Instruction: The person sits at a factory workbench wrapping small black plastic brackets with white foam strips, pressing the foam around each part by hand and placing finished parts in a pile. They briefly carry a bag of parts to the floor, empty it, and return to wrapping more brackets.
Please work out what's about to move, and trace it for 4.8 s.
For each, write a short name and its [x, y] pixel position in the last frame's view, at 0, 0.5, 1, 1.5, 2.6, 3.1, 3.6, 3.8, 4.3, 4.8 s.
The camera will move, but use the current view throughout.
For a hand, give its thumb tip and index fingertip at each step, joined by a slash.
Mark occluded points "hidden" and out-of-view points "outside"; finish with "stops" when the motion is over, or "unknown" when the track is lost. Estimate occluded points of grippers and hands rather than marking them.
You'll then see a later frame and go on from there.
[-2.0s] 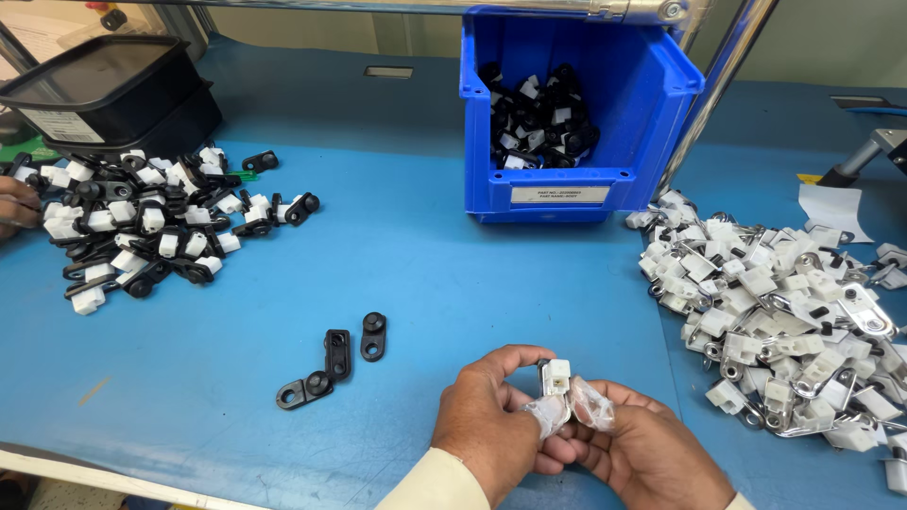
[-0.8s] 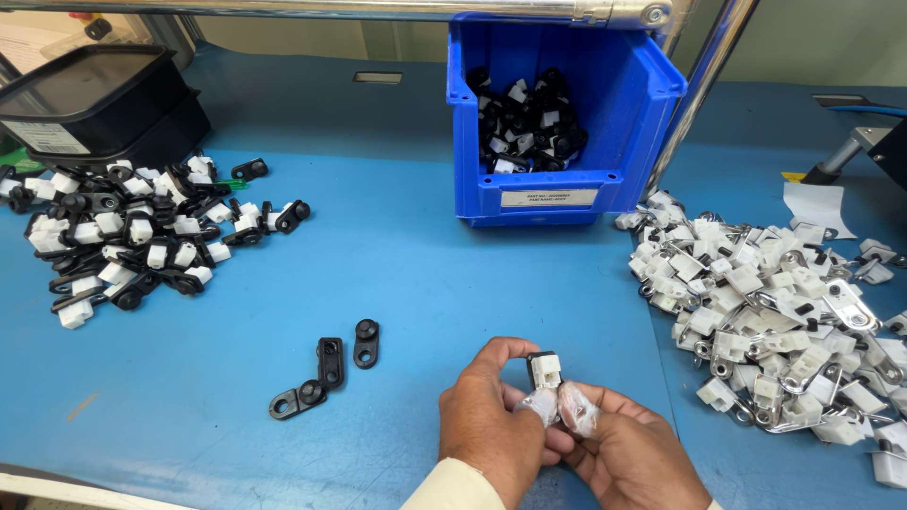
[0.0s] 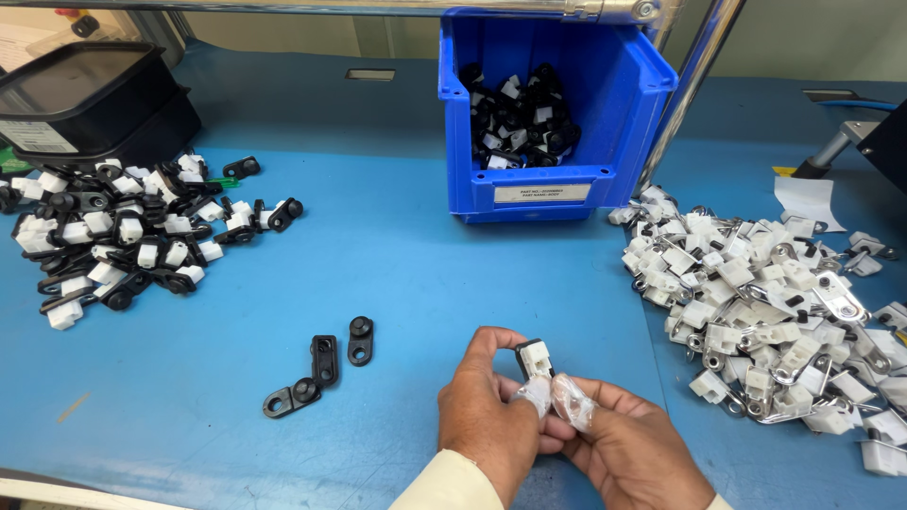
black bracket with white and metal clip: [536, 368] [539, 370] [543, 373] [550, 381] [566, 375] [564, 374] [557, 381] [566, 377] [552, 378] [554, 381]
left hand: [545, 380]/[528, 345] [549, 383]/[525, 349] [555, 392]/[529, 356] [541, 399]/[559, 363] [558, 378]/[565, 379] [538, 398]/[557, 375] [540, 382]/[553, 387] [547, 388]/[562, 388] [530, 383]/[549, 386] [536, 383]/[550, 394]
right hand: [568, 384]/[550, 390] [581, 390]/[563, 389] [585, 394]/[565, 395] [595, 374]/[571, 383] [621, 357]/[586, 367] [590, 373]/[577, 388] [598, 363]/[574, 390] [584, 381]/[574, 387] [580, 389]/[566, 388] [581, 396]/[571, 393]

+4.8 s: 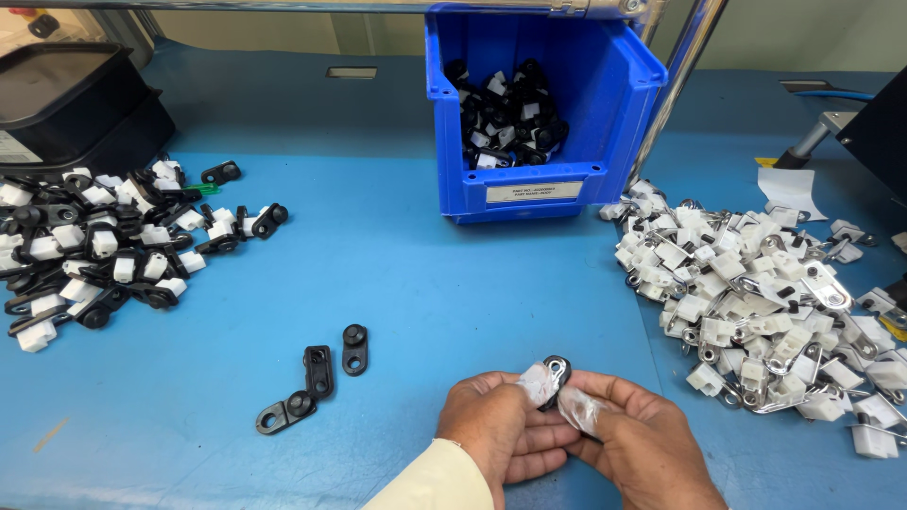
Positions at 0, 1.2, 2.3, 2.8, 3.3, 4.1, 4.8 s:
black bracket with white and metal clip: [551, 380] [553, 389] [569, 411] [568, 403] [572, 405] [552, 375] [540, 372]
left hand: [535, 384]/[548, 393] [553, 409]/[549, 397] [553, 427]/[550, 416] [564, 406]/[549, 423] [563, 404]/[558, 412] [541, 383]/[542, 388] [537, 371]/[543, 389]
right hand: [579, 394]/[568, 390] [583, 381]/[570, 380] [572, 388]/[573, 400] [597, 363]/[576, 393] [589, 389]/[575, 378] [587, 400]/[572, 403] [575, 421]/[563, 383]

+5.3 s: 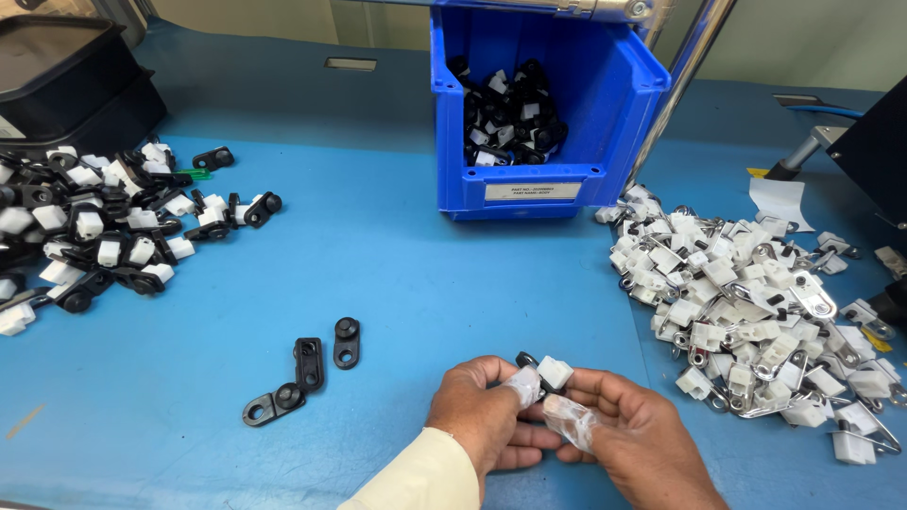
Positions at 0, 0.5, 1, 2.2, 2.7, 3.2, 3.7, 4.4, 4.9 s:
black bracket with white and metal clip: [546, 373] [557, 195] [548, 116] stops
black plastic bracket: [346, 343] [346, 343] [346, 343] [502, 380] [503, 382] [547, 402] stops
white block on metal clip: [699, 387] [699, 387] [699, 387] [683, 384] [562, 384] [576, 378] [563, 387] stops
left hand: [527, 381]/[537, 392] [498, 406]/[504, 417] [303, 317]/[294, 308] [477, 368]/[475, 358] [491, 376]/[486, 362] [518, 384]/[514, 382] [529, 393]/[516, 399] [526, 390]/[525, 383] [522, 398]/[525, 372]
right hand: [568, 415]/[561, 380] [580, 250]/[581, 207] [603, 430]/[586, 406] [697, 426]/[707, 376] [555, 399]/[568, 362] [588, 396]/[589, 366] [560, 399]/[570, 364] [553, 403]/[555, 355] [581, 392]/[556, 356]

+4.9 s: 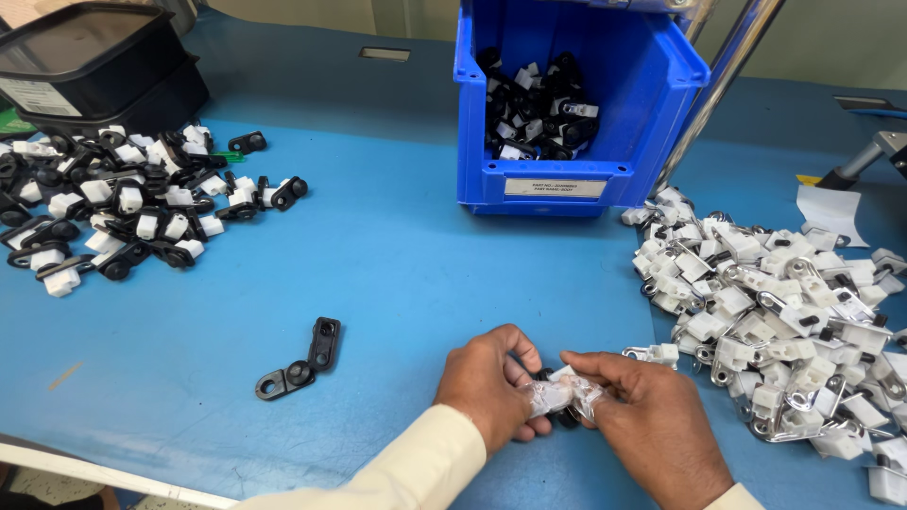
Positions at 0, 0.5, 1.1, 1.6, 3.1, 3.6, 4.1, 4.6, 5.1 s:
black plastic bracket: [558, 399] [553, 400] [546, 400] hidden [532, 376] [545, 375] [534, 387] [537, 372] [535, 366]
white block on metal clip: [565, 382] [558, 377] [559, 380] [549, 380] [548, 371] [542, 372] [541, 390] [533, 369] [534, 362]
left hand: [529, 397]/[534, 372] [535, 401]/[523, 402] [523, 388]/[526, 385] [534, 386]/[517, 393] [536, 413]/[520, 354] [539, 402]/[535, 352] [518, 421]/[532, 365] [514, 398]/[521, 344] [520, 389]/[522, 337]
right hand: [591, 396]/[569, 358] [560, 387]/[559, 354] [581, 393]/[559, 361] [558, 391]/[557, 357] [554, 363]/[548, 362] [570, 373]/[557, 386] [566, 389]/[551, 395] [571, 386]/[554, 390] [569, 379]/[550, 383]

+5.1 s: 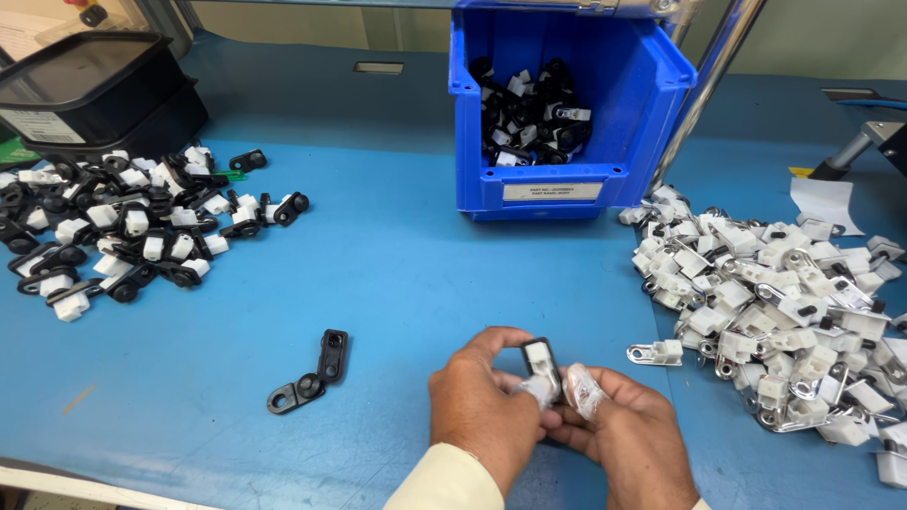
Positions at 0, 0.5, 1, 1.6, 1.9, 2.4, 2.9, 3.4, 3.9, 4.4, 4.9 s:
black plastic bracket: [543, 368] [545, 365] [532, 381] [552, 366] [559, 372] [559, 379] [561, 383] [567, 389] [576, 189] hidden hidden
black plastic bracket: [333, 356] [333, 356] [333, 356] [333, 356] [333, 356] [333, 356] [333, 356] [333, 356] [333, 356] [333, 356] [374, 339]
white block on metal clip: [541, 364] [543, 361] [544, 383] [554, 376] [556, 371] [552, 375] [556, 381] [576, 382] [568, 187] hidden hidden
white block on metal clip: [658, 353] [658, 353] [658, 353] [658, 353] [658, 353] [658, 353] [658, 353] [658, 353] [658, 353] [658, 353] [704, 384]
left hand: [529, 392]/[529, 341] [541, 378]/[528, 344] [549, 383]/[550, 362] [543, 392]/[552, 352] [550, 375]/[559, 370] [537, 376]/[556, 381] [526, 405]/[545, 383] [521, 360]/[541, 378] [487, 388]/[496, 388] [310, 354]/[303, 336] [388, 351]/[381, 328]
right hand: [577, 380]/[558, 385] [585, 381]/[562, 383] [587, 379]/[570, 382] [598, 376]/[578, 370] [599, 370]/[586, 359] [602, 370]/[591, 363] [596, 389]/[586, 376] [610, 376]/[588, 374] [617, 179]/[603, 181] [743, 373]/[723, 328] [741, 404]/[756, 375]

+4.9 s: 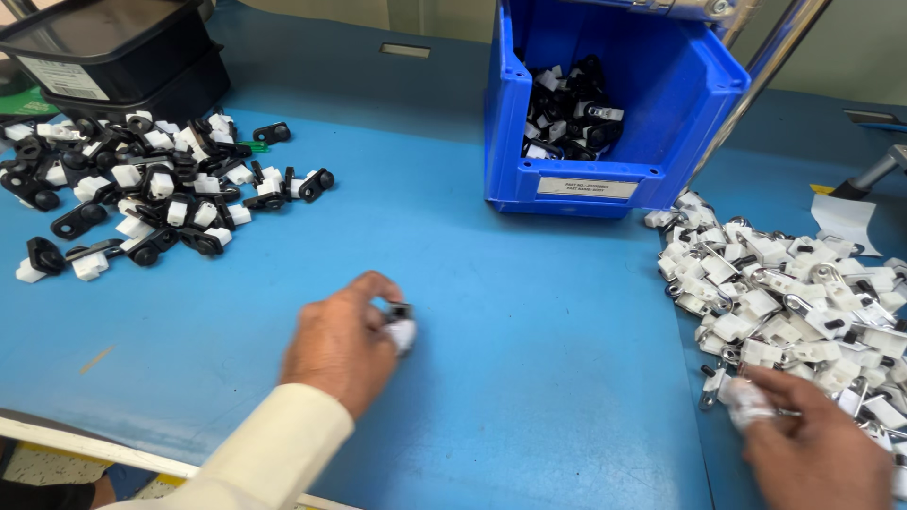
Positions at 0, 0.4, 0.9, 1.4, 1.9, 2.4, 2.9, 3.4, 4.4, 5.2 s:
black plastic bracket: [400, 320] [544, 397] [531, 399] [539, 406] [583, 413] [576, 408] [576, 402] [580, 402] hidden [576, 408]
white block on metal clip: [723, 388] [711, 375] [715, 376] [648, 388] [610, 396] [593, 403] [597, 400] [604, 396] [597, 392] [598, 391]
left hand: [404, 335]/[398, 310] [527, 390]/[527, 378] [508, 390]/[511, 374] [523, 391]/[512, 379] [548, 392]/[544, 399] [549, 397]/[545, 391] [546, 401]/[555, 376] [556, 406]/[560, 373] [563, 401]/[542, 395] [554, 390]/[546, 392]
right hand: [744, 412]/[760, 386] [716, 399]/[729, 362] [707, 390]/[731, 355] [637, 395]/[656, 361] [594, 403]/[599, 360] [595, 423]/[592, 376] [581, 408]/[590, 375] [605, 395]/[586, 375] [570, 387]/[575, 362] [592, 389]/[570, 363]

